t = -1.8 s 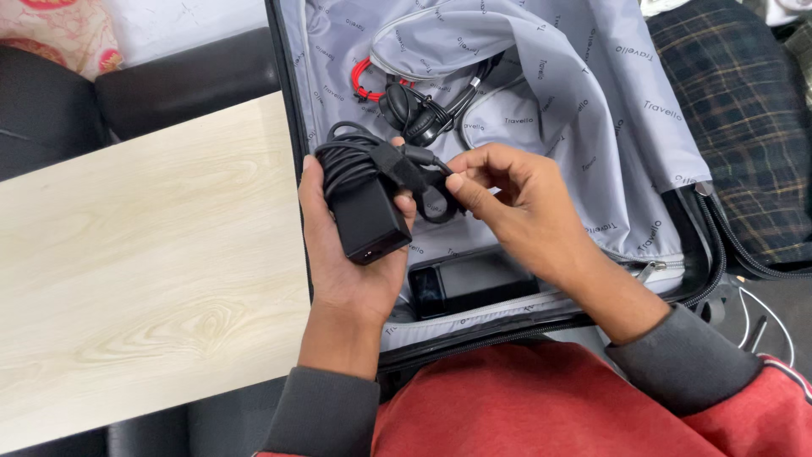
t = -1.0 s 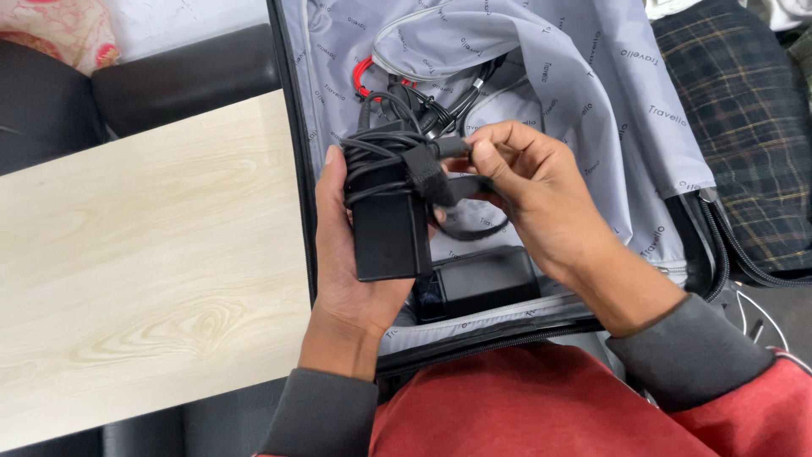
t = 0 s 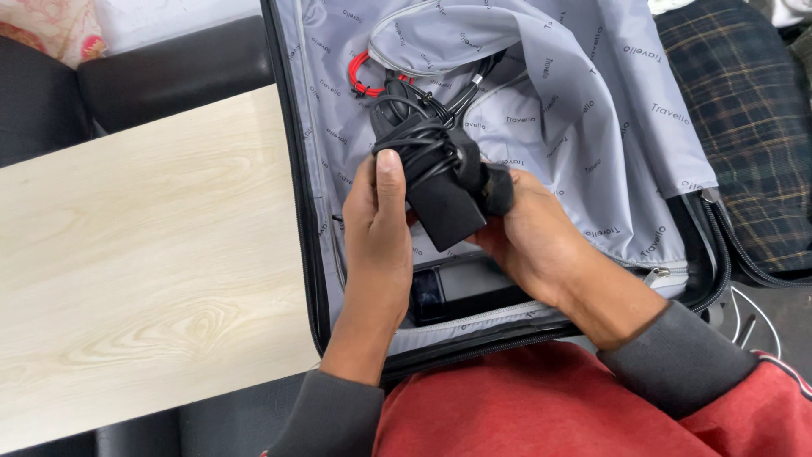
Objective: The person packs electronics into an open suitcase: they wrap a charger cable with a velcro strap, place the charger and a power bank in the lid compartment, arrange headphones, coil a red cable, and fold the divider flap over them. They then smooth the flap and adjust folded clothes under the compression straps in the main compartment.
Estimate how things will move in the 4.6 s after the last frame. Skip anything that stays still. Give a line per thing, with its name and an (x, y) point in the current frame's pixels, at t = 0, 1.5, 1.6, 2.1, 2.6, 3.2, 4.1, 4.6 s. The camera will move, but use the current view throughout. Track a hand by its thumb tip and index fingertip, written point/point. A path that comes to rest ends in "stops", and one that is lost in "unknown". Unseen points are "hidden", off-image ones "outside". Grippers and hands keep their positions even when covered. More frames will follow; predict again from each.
black charger with coiled cable and velcro strap: (434, 184) (423, 189) (423, 189) (405, 195) (378, 204) (355, 204) (372, 176) (381, 181)
left hand: (386, 152)/(423, 164) (425, 175)/(422, 154) (407, 168)/(422, 160) (349, 172)/(422, 157) (283, 171)/(392, 149) (283, 157)/(359, 165) (376, 136)/(363, 150) (402, 147)/(376, 149)
right hand: (470, 173)/(442, 180) (475, 189)/(478, 205) (485, 169)/(479, 189) (454, 179)/(460, 179) (465, 215)/(455, 201) (514, 236)/(503, 239) (430, 209)/(434, 227) (443, 179)/(449, 162)

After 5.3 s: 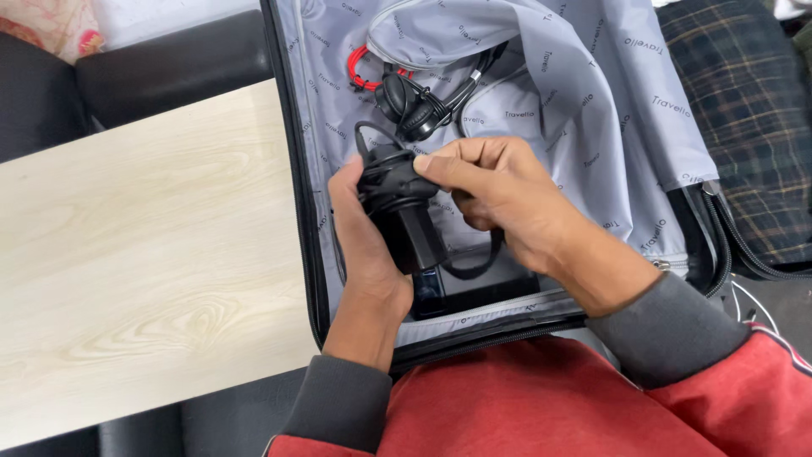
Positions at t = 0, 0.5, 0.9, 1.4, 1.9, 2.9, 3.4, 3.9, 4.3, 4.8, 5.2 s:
black charger with coiled cable and velcro strap: (401, 203) (403, 196) (399, 187) (426, 197) (419, 196) (404, 198) (405, 210) (411, 209) (426, 214) (430, 217) (425, 210)
left hand: (349, 156)/(390, 161) (354, 149)/(395, 166) (383, 133)/(379, 166) (449, 167)/(429, 166) (376, 143)/(424, 185) (346, 157)/(383, 171) (347, 165)/(399, 161) (357, 156)/(401, 165) (390, 134)/(424, 153) (388, 147)/(428, 167) (393, 159)/(419, 166)
right hand: (429, 163)/(435, 189) (458, 137)/(454, 152) (473, 127)/(466, 165) (490, 109)/(479, 139) (504, 144)/(495, 136) (425, 197)/(460, 176) (436, 176)/(462, 144) (440, 179)/(456, 168) (450, 174)/(409, 151) (445, 165)/(430, 162) (464, 158)/(444, 160)

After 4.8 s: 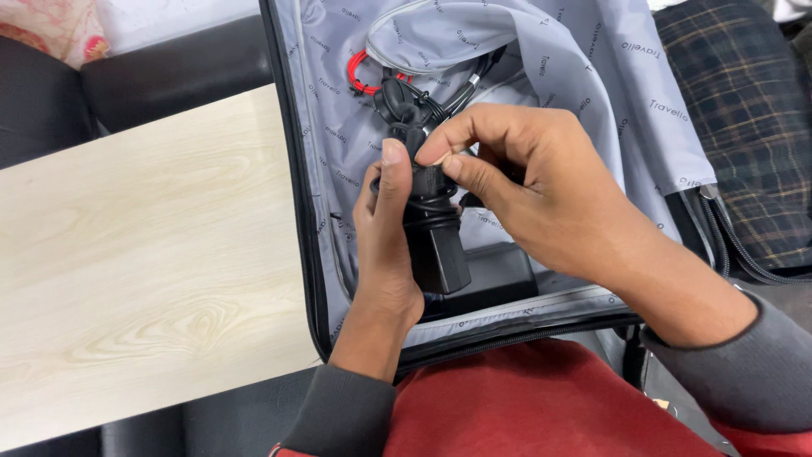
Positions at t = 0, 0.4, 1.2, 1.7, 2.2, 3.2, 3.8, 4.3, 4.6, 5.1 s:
black charger with coiled cable and velcro strap: (430, 216) (425, 210) (412, 215) (392, 215) (392, 203) (402, 199) (389, 190) (392, 195) (366, 195) (362, 194)
left hand: (388, 147)/(429, 167) (393, 158)/(420, 166) (410, 161)/(421, 162) (336, 154)/(409, 146) (330, 166)/(397, 164) (339, 170)/(408, 166) (406, 148)/(419, 186) (356, 156)/(408, 181) (307, 161)/(382, 167) (305, 156)/(370, 152)
right hand: (444, 164)/(430, 161) (463, 157)/(444, 159) (437, 180)/(430, 169) (408, 169)/(419, 180) (414, 171)/(421, 181) (445, 177)/(445, 173) (428, 181)/(429, 181) (431, 178)/(423, 174) (454, 162)/(453, 152) (438, 161)/(436, 151)

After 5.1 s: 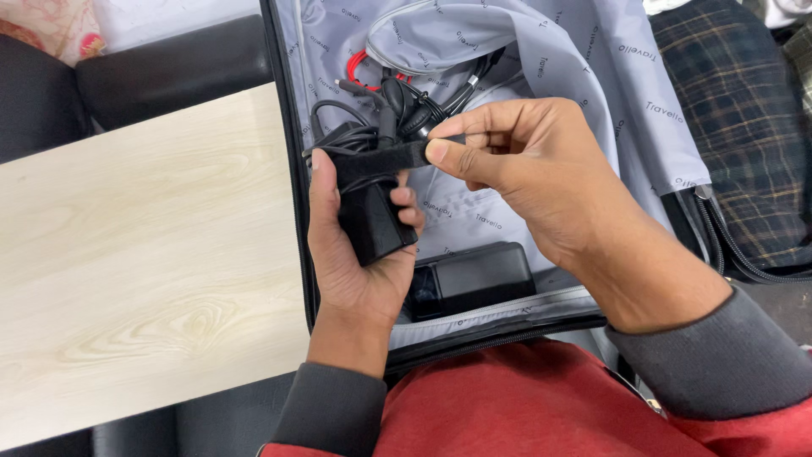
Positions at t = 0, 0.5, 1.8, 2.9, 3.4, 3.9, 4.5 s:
black charger with coiled cable and velcro strap: (364, 190) (378, 187) (384, 177) (381, 157) (347, 166) (375, 182) (391, 199)
left hand: (308, 151)/(372, 148) (315, 169)/(382, 164) (303, 140)/(419, 129) (327, 161)/(363, 150) (330, 163)/(346, 152) (363, 177)/(381, 166) (391, 178)/(420, 179)
right hand: (441, 158)/(439, 148) (408, 160)/(407, 156) (441, 134)/(428, 150) (304, 302)/(298, 295) (415, 164)/(407, 154) (434, 136)/(428, 129) (426, 182)/(422, 185)

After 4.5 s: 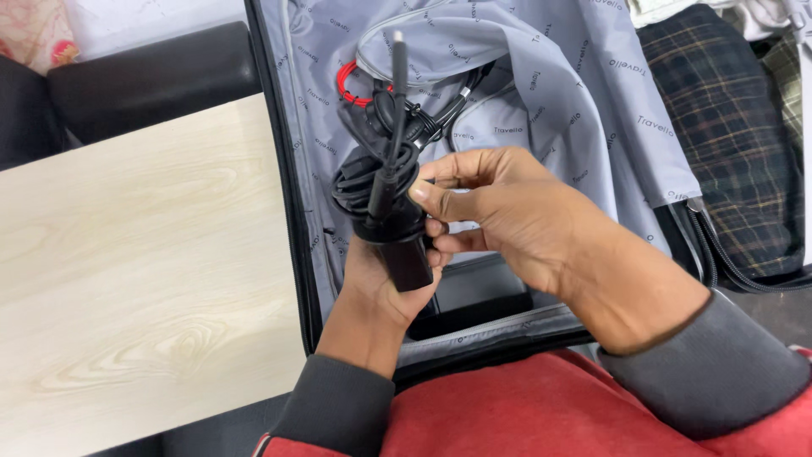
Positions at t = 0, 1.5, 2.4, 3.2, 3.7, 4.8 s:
black charger with coiled cable and velcro strap: (387, 213) (364, 205) (410, 204) (417, 226) (410, 221) (429, 230)
left hand: (386, 191)/(415, 194) (405, 197)/(417, 203) (344, 165)/(388, 189) (340, 181)/(379, 210) (340, 179)/(368, 214) (370, 198)/(396, 209)
right hand: (424, 198)/(419, 201) (394, 208)/(427, 101) (495, 135)/(466, 118) (474, 189)/(459, 181) (500, 130)/(464, 116) (473, 188)/(451, 193)

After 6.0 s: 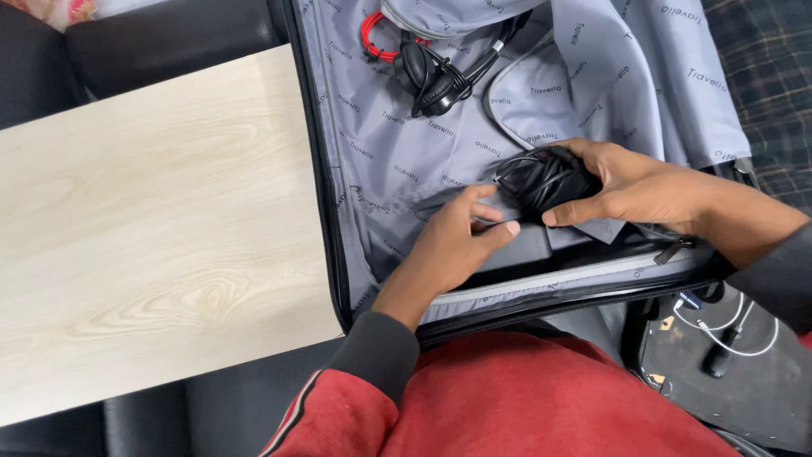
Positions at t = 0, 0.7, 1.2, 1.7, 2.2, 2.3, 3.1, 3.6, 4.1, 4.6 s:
black charger with coiled cable and velcro strap: (552, 184) (563, 187) (576, 193) (594, 221) (597, 222) (594, 219) (601, 224) (596, 226) (518, 188) (586, 232)
grey fabric zippered divider flap: (606, 76) (621, 58) (614, 37) (616, 32) (603, 48) (598, 48) (604, 46) (600, 54) (606, 63) (606, 63)
left hand: (513, 231)/(491, 189) (578, 170)/(519, 152) (581, 171)/(512, 157) (563, 233)/(544, 198) (570, 236)/(555, 200) (570, 234)/(549, 195) (571, 254)/(553, 225) (573, 247)/(545, 225) (515, 214)/(502, 200) (443, 133)/(418, 117)
right hand: (544, 226)/(530, 159) (621, 178)/(605, 138) (623, 106)/(623, 89) (634, 102)/(640, 92) (584, 136)/(591, 121) (580, 135)/(589, 119) (550, 122)/(565, 97) (537, 142)/(549, 121) (491, 183)/(494, 163) (452, 128)/(454, 48)

